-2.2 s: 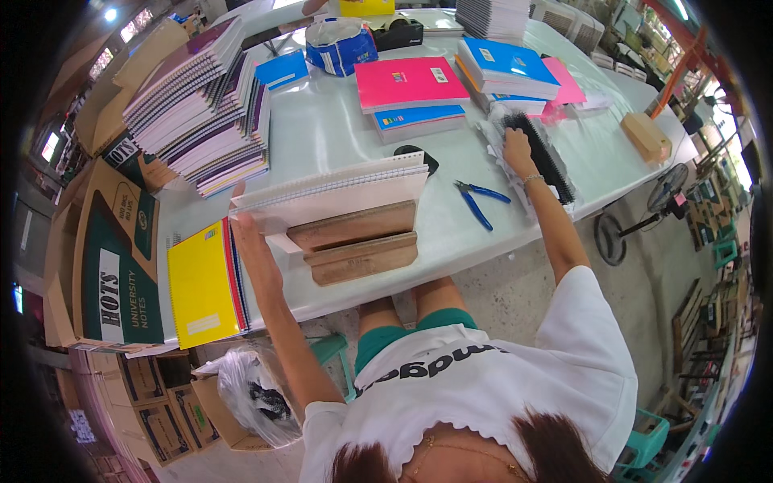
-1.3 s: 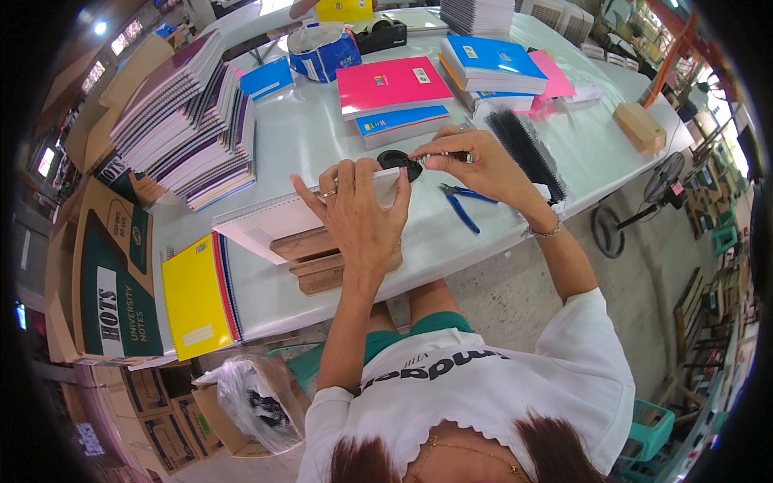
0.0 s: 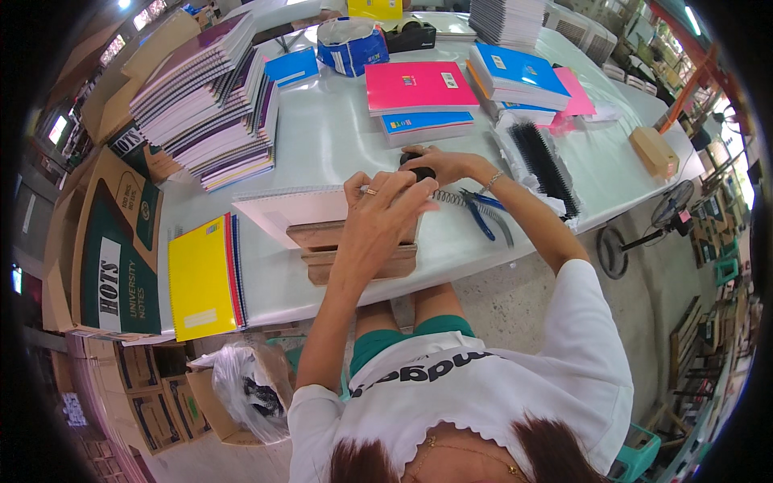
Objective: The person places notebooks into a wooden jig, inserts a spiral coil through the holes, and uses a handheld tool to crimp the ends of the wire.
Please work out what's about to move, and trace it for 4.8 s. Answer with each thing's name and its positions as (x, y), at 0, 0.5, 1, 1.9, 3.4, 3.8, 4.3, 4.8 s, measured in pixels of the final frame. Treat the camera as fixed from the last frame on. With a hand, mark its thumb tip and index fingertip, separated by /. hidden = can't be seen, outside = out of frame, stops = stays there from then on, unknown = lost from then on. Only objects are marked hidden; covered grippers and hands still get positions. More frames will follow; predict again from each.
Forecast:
white-covered notebook: (324, 210) (324, 208) (324, 209) (324, 217) (348, 203) (343, 205) (350, 200) (351, 201)
black spiral coil: (473, 202) (480, 209) (490, 220) (483, 186) (461, 184) (437, 177) (444, 168) (428, 163)
black rubber pad: (417, 165) (435, 158) (439, 169) (437, 163) (427, 146) (414, 153) (429, 142) (411, 151)
left hand: (422, 206)/(428, 189) (426, 193)/(428, 178) (428, 191)/(433, 177) (425, 189)/(397, 173) (387, 190)/(347, 174) (380, 187)/(342, 174) (379, 183)/(343, 166) (373, 181)/(338, 163)
right hand: (434, 194)/(398, 172) (441, 161)/(415, 145) (444, 177)/(417, 153) (460, 159)/(421, 150) (434, 132)/(414, 141) (427, 144)/(409, 154) (419, 148)/(426, 139) (410, 174)/(413, 159)

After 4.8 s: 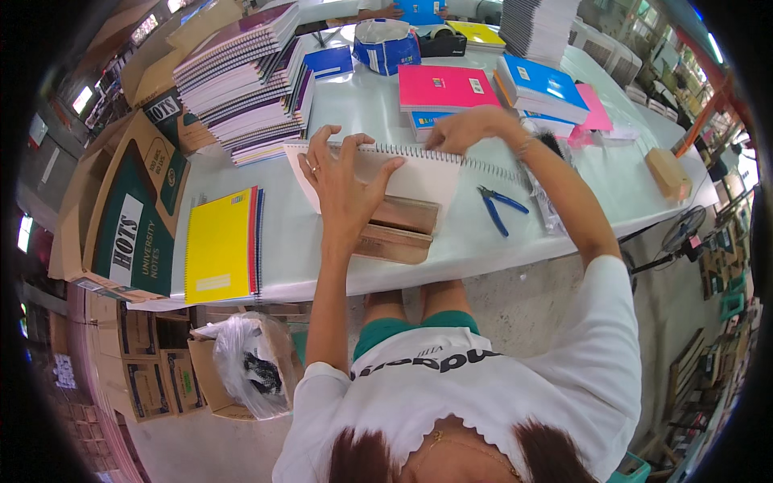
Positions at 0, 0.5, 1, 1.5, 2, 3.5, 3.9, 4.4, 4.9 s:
black spiral coil: (449, 158) (448, 159) (431, 163) (444, 167) (406, 165) (400, 165) (389, 163) (387, 151) (392, 159)
black rubber pad: (435, 145) (427, 138) (406, 147) (397, 127) (395, 150) (319, 124) (311, 137) (400, 144) (475, 157)
left hand: (399, 163)/(368, 145) (377, 162)/(348, 142) (361, 164)/(329, 143) (350, 162)/(304, 131) (316, 159)/(287, 135) (304, 160)/(287, 137) (302, 160)/(284, 135) (322, 184)/(301, 172) (320, 192)/(311, 181)
right hand: (432, 165)/(435, 154) (420, 147)/(422, 141) (392, 162)/(395, 156) (392, 133)/(382, 136) (386, 166)/(387, 150) (310, 118)/(308, 131) (299, 129)/(297, 143) (462, 167)/(459, 144) (483, 211)/(500, 191)

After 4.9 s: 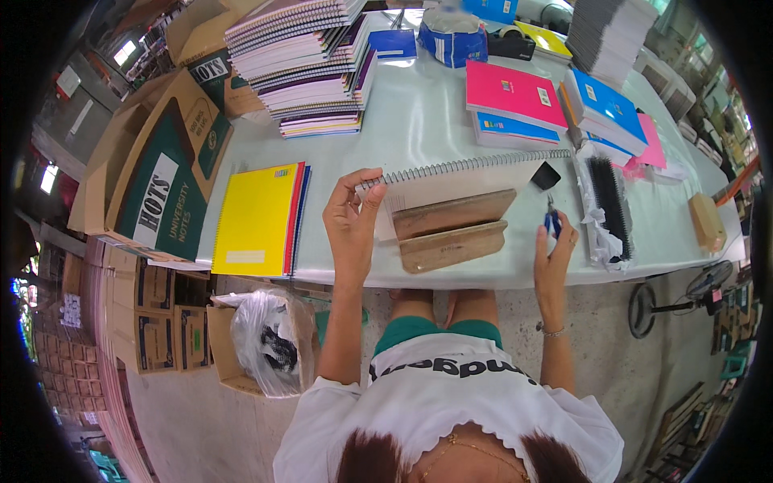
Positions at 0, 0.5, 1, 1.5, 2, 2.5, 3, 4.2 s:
white-covered notebook: (453, 185) (454, 185) (451, 182) (434, 192) (221, 214) (260, 228) (252, 219) (269, 214)
black spiral coil: (465, 164) (462, 167) (458, 161) (449, 169) (253, 201) (298, 226) (287, 220) (308, 217)
blue-handled pliers: (552, 221) (394, 224) (401, 256) (541, 222) (549, 221) stops
pink-covered notebook: (515, 94) (515, 94) (515, 94) (515, 94) (515, 94) (515, 94) (515, 95) (512, 132)
left hand: (383, 185)/(374, 170) (381, 196)/(382, 177) (375, 205)/(383, 181) (363, 204)/(368, 186) (203, 129)/(216, 114) (303, 179)/(299, 161) (298, 173)/(296, 157) (442, 143)/(434, 123)
right hand: (537, 231)/(557, 213) (396, 248)/(413, 205) (405, 246)/(389, 245) (546, 228)/(551, 209) (549, 225)/(552, 208) (528, 141)/(528, 129) (513, 120)/(505, 99) (561, 164)/(571, 148)

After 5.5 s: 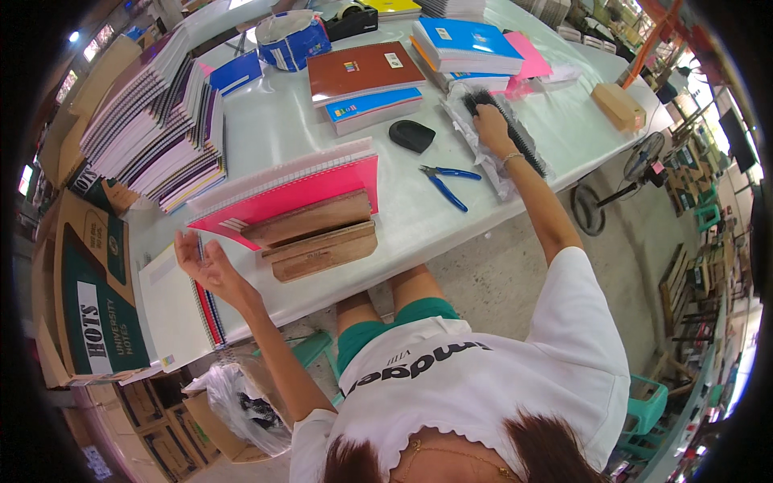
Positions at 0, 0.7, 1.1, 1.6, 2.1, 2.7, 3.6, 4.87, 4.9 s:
black rubber pad: (412, 135) (412, 135) (412, 135) (412, 135) (413, 135) (395, 139) (388, 151) (370, 117) (364, 111)
pink-covered notebook: (290, 197) (282, 199) (278, 198) (278, 197) (276, 209) (273, 204) (278, 217) (285, 203) (283, 204)
black spiral coil: hidden (422, 135) (406, 142) (400, 145) (444, 212) (441, 187) (415, 173) (399, 150) (395, 151)
left hand: (214, 237)/(182, 232) (390, 164)/(344, 145) (377, 160)/(344, 152) (380, 163)/(348, 152) (383, 185)/(380, 171) (388, 178)/(373, 167) (359, 184)/(322, 176) (328, 181)/(284, 173) (325, 182)/(281, 175)
right hand: (475, 117)/(478, 113) (410, 140)/(397, 127) (400, 144)/(388, 137) (397, 150)/(392, 145) (434, 145)/(397, 126) (399, 147)/(382, 131) (397, 178)/(372, 151) (368, 129)/(355, 122) (364, 120)/(346, 119)

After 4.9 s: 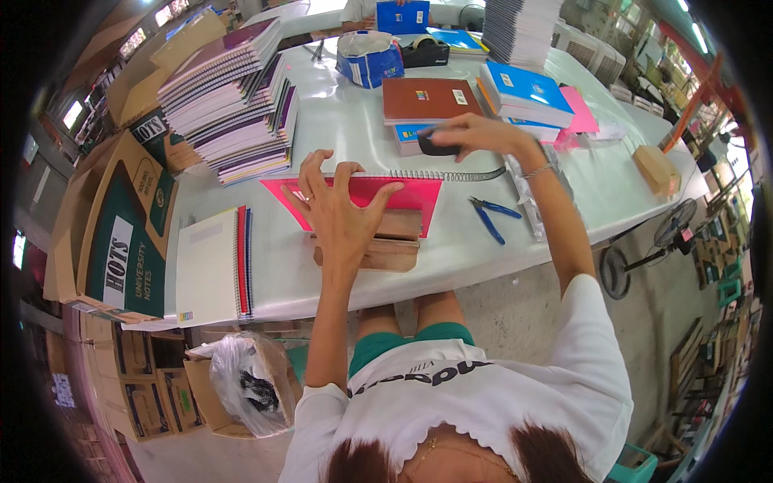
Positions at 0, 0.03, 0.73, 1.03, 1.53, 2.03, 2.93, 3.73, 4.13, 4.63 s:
black rubber pad: (440, 142) (437, 135) (446, 192) (426, 191) (426, 161) (414, 166) (409, 166) (401, 122) (373, 158) (371, 140)
pink-covered notebook: (356, 196) (354, 196) (364, 194) (355, 202) (373, 203) (373, 199) (372, 194) stops
black spiral coil: (459, 176) (457, 175) (456, 174) (460, 201) (462, 198) (466, 198) (453, 186) (449, 187) (442, 196) (426, 177)
left hand: (395, 187)/(359, 171) (392, 188)/(356, 171) (392, 184)/(356, 168) (386, 198)/(355, 182) (394, 197)/(367, 177) (395, 191)/(367, 170) (374, 183)/(346, 161) (344, 175)/(298, 144) (325, 173)/(287, 147) (314, 170)/(293, 149)
right hand: (438, 151)/(425, 144) (438, 142)/(419, 139) (422, 169)/(413, 169) (439, 213)/(413, 185) (432, 182)/(414, 161) (428, 166)/(416, 156) (417, 175)/(408, 159) (402, 156)/(401, 141) (390, 174)/(380, 153) (386, 165)/(381, 150)

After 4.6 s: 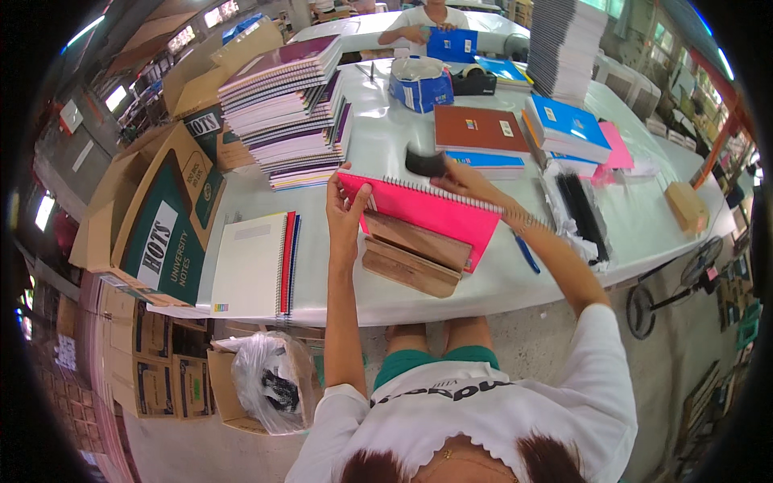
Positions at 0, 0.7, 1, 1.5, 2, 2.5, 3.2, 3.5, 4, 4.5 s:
black rubber pad: (424, 163) (390, 172) (379, 170) (379, 157) (382, 147) (428, 176) (499, 227) stops
blue-handled pliers: (527, 252) (527, 252) (527, 252) (527, 252) (536, 244) (540, 240) (449, 263) (384, 265) (390, 300) (559, 238)
pink-covered notebook: (418, 211) (419, 214) (417, 213) (421, 212) (420, 216) (429, 218) (440, 223) stops
black spiral coil: (471, 203) (471, 213) (457, 216) (452, 202) (442, 205) (437, 195) (443, 206) (443, 207) (443, 202) (442, 209)
wooden jig: (414, 255) (414, 255) (414, 255) (414, 255) (414, 255) (429, 262) (423, 251) stops
left hand: (368, 186)/(348, 164) (360, 183)/(346, 162) (359, 184)/(345, 162) (362, 185)/(344, 160) (360, 188)/(343, 165) (372, 225)/(356, 212) (373, 231)/(373, 221) (371, 240)/(375, 224) (375, 242)/(379, 220) (372, 235)/(373, 219)
right hand: (435, 189)/(431, 174) (406, 182)/(400, 161) (395, 183)/(395, 165) (396, 167)/(393, 151) (396, 168)/(393, 152) (503, 235)/(512, 209) (436, 262)/(445, 244) (376, 269)/(383, 250) (384, 269)/(385, 271) (544, 226)/(546, 219)

